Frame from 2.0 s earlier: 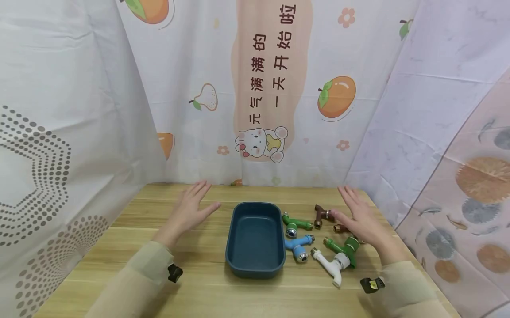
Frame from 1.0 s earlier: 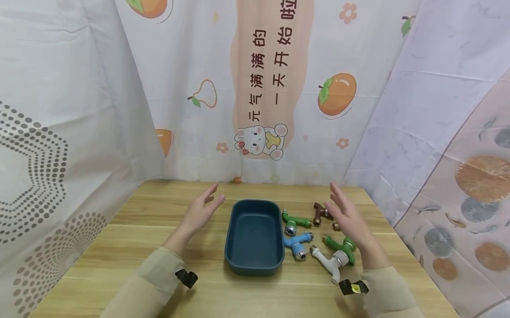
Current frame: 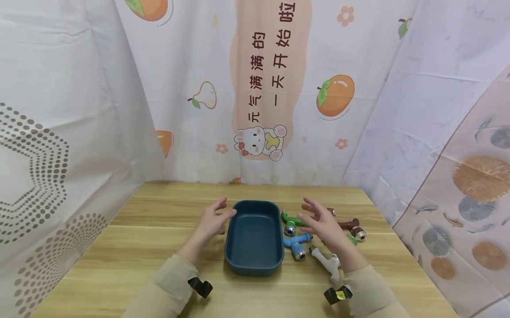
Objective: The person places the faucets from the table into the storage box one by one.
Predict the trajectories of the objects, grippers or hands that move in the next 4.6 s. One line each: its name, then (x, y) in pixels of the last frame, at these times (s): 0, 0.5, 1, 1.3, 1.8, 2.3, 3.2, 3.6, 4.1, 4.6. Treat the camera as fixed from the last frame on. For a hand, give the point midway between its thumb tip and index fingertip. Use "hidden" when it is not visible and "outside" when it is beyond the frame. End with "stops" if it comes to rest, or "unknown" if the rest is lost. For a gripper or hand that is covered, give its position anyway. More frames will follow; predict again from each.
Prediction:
left hand: (228, 205) (229, 214) (229, 219) stops
right hand: (300, 208) (296, 213) (290, 218) (287, 220) (287, 220) (298, 210) (308, 209) (304, 218) (300, 230) (295, 241)

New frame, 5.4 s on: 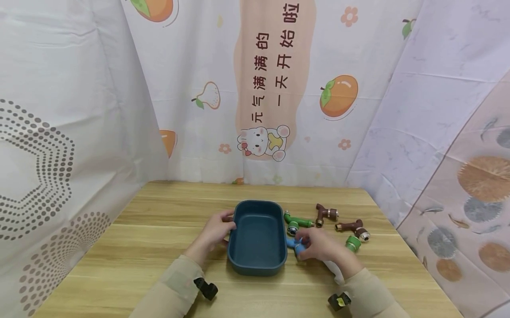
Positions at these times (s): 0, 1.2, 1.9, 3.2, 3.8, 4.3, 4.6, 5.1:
blue plastic faucet: (298, 246) (298, 245) (300, 244) (311, 229) (309, 226) (302, 218) (297, 216) (286, 210)
right hand: (296, 253) (299, 254) (301, 252) (312, 239) (311, 233) (304, 227) (299, 224) (289, 218)

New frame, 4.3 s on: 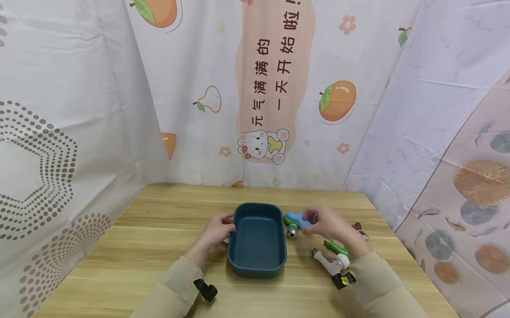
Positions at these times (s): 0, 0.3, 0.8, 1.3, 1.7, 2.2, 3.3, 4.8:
blue plastic faucet: (301, 220) (296, 217) (286, 211) (279, 208) (273, 207) (265, 209) (255, 215) (252, 231)
right hand: (303, 229) (298, 226) (289, 220) (281, 216) (276, 215) (267, 216) (255, 221) (256, 217)

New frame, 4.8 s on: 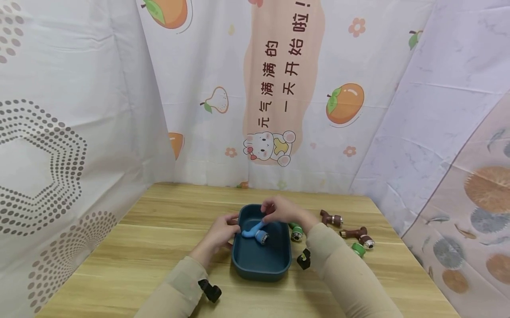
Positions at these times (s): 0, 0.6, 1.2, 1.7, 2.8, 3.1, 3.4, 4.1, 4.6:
right hand: (261, 219) (267, 213) (278, 207) (289, 207) (314, 205) (320, 207) (327, 214) (330, 233) (337, 246)

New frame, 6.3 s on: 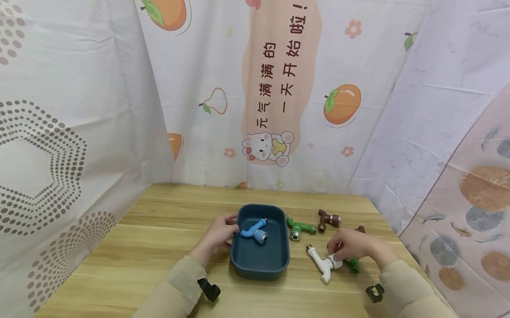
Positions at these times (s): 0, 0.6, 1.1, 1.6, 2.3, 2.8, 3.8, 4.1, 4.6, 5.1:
white plastic faucet: (325, 264) (324, 264) (324, 263) (324, 263) (323, 257) (323, 251) (326, 242) (326, 241) (323, 238) (316, 233)
right hand: (335, 261) (330, 265) (329, 267) (330, 267) (330, 259) (329, 252) (331, 244) (332, 243) (329, 241) (322, 235)

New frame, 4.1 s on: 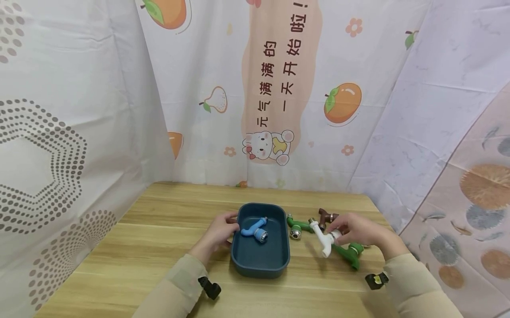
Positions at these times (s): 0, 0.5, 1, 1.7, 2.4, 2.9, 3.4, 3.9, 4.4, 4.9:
white plastic faucet: (327, 239) (323, 236) (316, 232) (305, 225) (291, 224) (281, 222) (271, 221) (265, 222) (260, 222) (257, 223)
right hand: (332, 242) (329, 239) (322, 234) (311, 227) (297, 224) (287, 224) (276, 222) (269, 222) (264, 222) (261, 223)

